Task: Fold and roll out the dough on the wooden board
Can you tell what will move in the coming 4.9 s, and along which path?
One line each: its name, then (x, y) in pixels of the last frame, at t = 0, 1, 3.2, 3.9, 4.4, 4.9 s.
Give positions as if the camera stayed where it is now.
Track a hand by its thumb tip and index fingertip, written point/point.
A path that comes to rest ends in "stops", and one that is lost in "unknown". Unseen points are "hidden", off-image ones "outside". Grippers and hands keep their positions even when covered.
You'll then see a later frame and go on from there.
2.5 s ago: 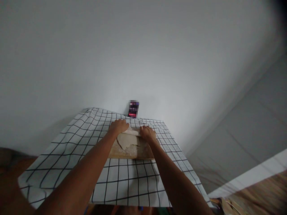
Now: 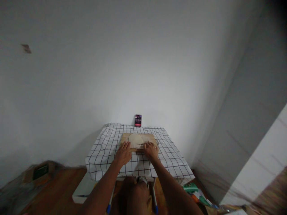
light wooden rolling pin: (137, 149) (139, 145) (140, 138) (141, 139) (140, 141) (139, 143)
left hand: (129, 153)/(132, 144) (133, 143)/(134, 139) (135, 131)/(134, 132) unknown

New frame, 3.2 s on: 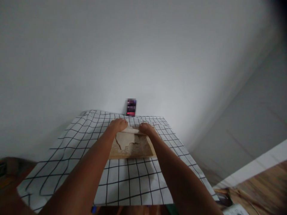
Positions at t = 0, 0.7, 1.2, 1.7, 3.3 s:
light wooden rolling pin: (133, 131) (133, 134) (132, 138) (130, 142) (128, 127)

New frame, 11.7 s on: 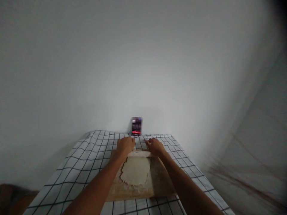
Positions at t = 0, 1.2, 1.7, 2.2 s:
light wooden rolling pin: (139, 154) (141, 159) (141, 162) (139, 165)
left hand: (133, 139)/(131, 143) (130, 151)/(129, 151) (129, 156)/(131, 156) (129, 160)/(132, 159)
right hand: (146, 140)/(147, 144) (151, 154)/(149, 156) (151, 160)/(149, 161) (150, 167)/(149, 159)

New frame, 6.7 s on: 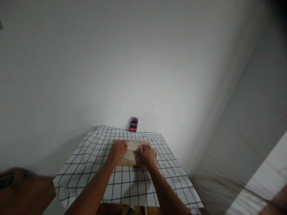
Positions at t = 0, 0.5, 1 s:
left hand: (126, 145)/(128, 144) (124, 146)/(124, 150) (123, 148)/(124, 152)

